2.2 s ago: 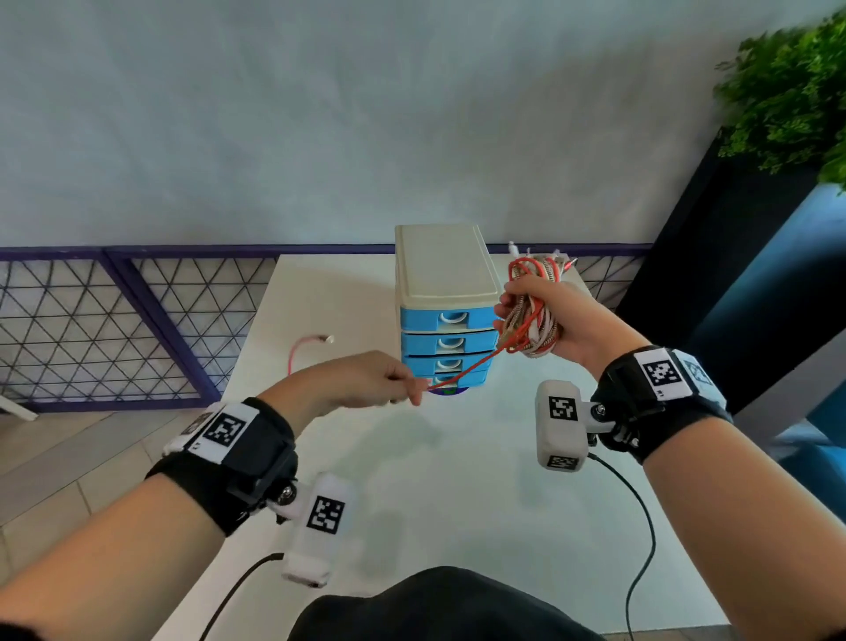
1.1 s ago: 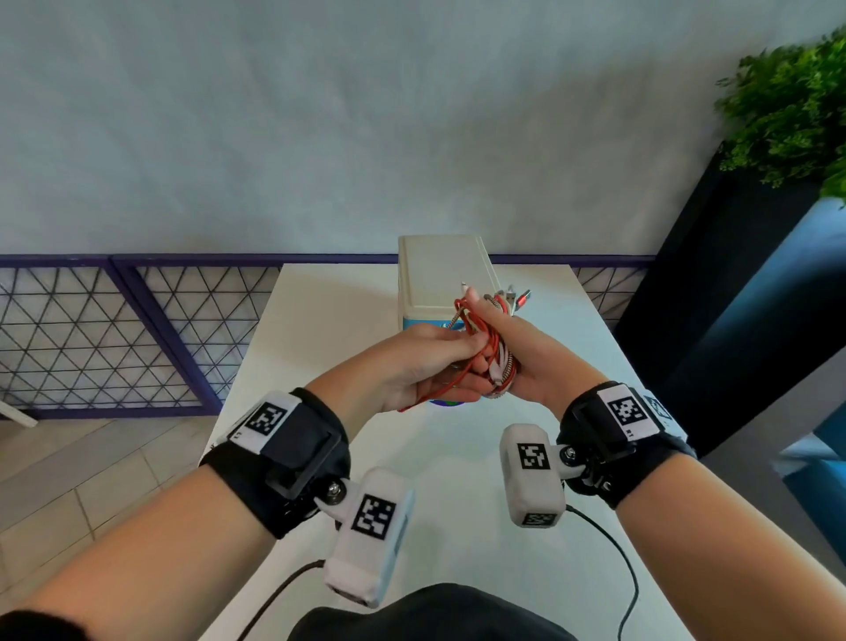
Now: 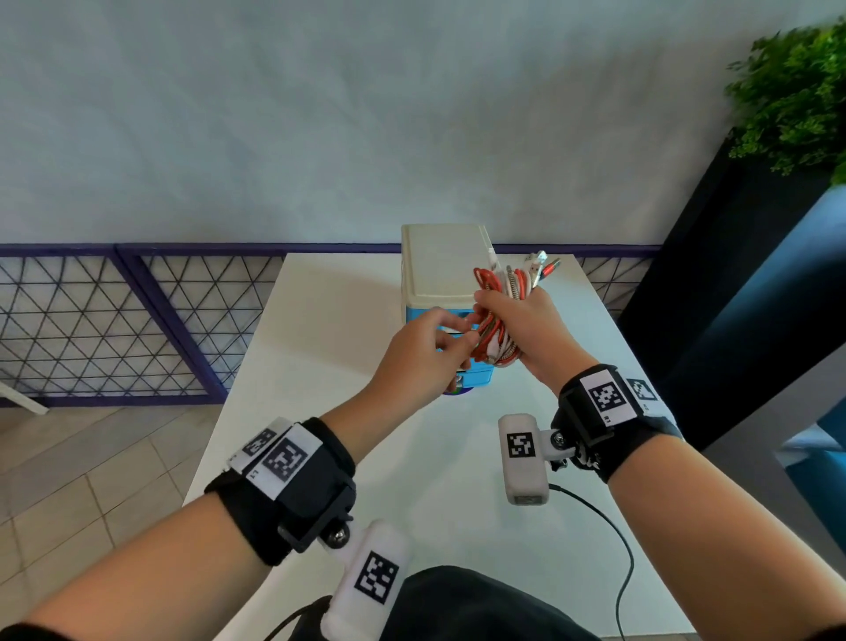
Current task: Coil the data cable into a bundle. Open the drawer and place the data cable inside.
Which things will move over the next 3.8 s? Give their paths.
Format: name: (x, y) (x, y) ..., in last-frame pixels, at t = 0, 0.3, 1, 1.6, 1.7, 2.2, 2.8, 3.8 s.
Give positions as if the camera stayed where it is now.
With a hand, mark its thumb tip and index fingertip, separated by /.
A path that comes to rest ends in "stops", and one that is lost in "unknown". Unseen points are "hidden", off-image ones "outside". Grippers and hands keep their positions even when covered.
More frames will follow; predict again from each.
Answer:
red and white data cable bundle: (502, 315) (538, 295) (474, 348) (480, 366) (476, 379) (458, 354) (448, 367) (451, 335)
left hand: (474, 327)/(474, 330) (450, 402)/(445, 426) (444, 328)/(455, 324) (453, 378)/(485, 286) (458, 374)/(495, 302) (428, 347)/(430, 336) (435, 385)/(442, 372) (414, 306)/(431, 310)
right hand: (478, 296)/(480, 304) (518, 270)/(515, 271) (439, 334)/(442, 337) (445, 358)/(443, 356) (434, 374)/(434, 370) (432, 366)/(450, 339) (465, 373)/(465, 356) (472, 343)/(468, 327)

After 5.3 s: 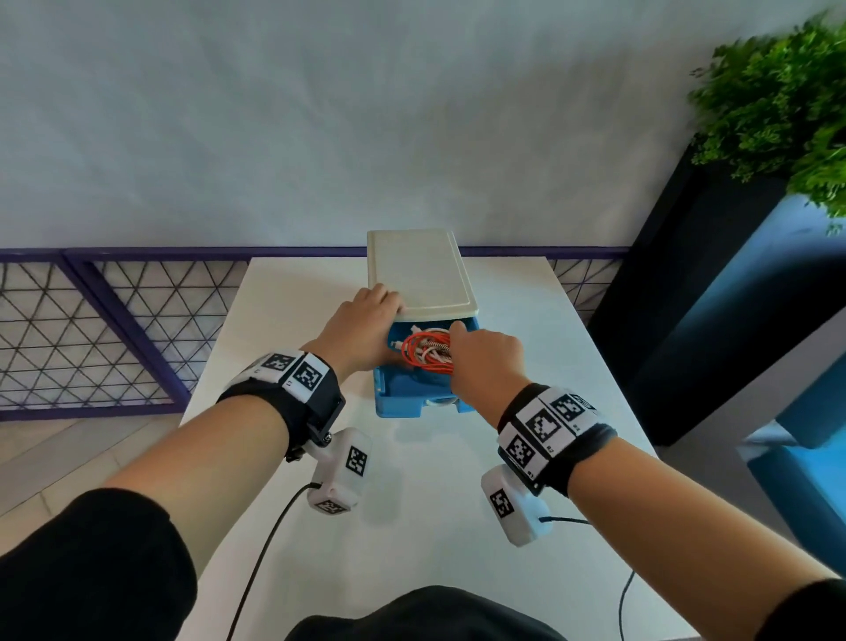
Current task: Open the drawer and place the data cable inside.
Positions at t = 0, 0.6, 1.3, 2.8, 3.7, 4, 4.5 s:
red and white data cable bundle: (427, 349) (412, 343) (422, 338) (410, 347) (410, 346) (410, 342) (415, 342)
left hand: (415, 362)/(399, 316) (406, 351)/(405, 337) (397, 322)/(394, 326) (417, 395)/(404, 307) (418, 403)/(406, 327) (420, 402)/(413, 318) (419, 390)/(402, 324)
right hand: (467, 365)/(465, 338) (444, 362)/(455, 326) (420, 362)/(453, 336) (412, 372)/(415, 337) (417, 372)/(407, 351) (410, 361)/(411, 342) (423, 349)/(419, 343)

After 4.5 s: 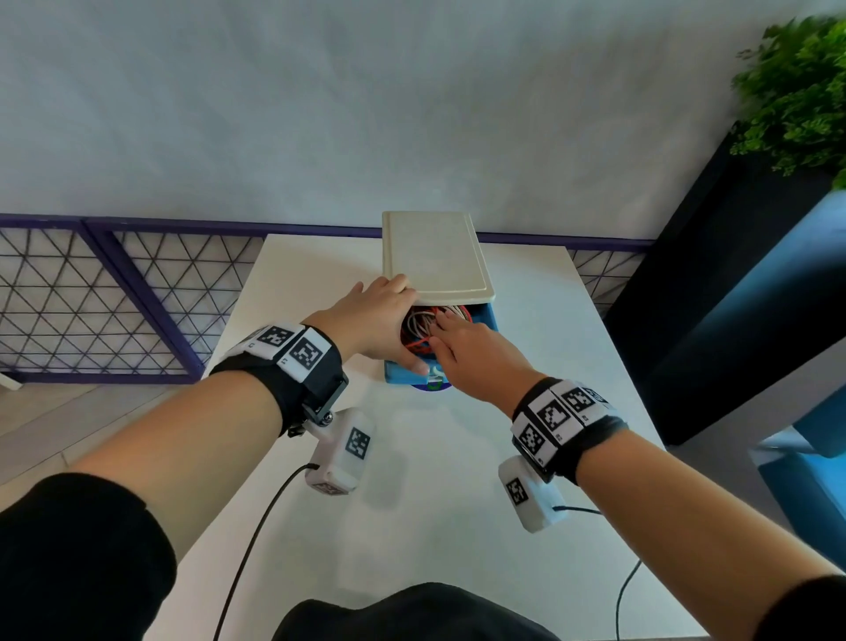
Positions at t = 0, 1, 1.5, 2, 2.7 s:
small blue plastic drawer: (443, 344) (435, 318) (436, 319) (435, 327) (434, 315)
left hand: (431, 376)/(417, 308) (420, 315)/(414, 297) (406, 314)/(409, 308) (408, 320)/(410, 316) (399, 300)/(417, 294)
right hand: (437, 334)/(433, 328) (446, 302)/(443, 292) (446, 305)/(444, 293) (439, 310)/(442, 296) (450, 309)/(446, 296)

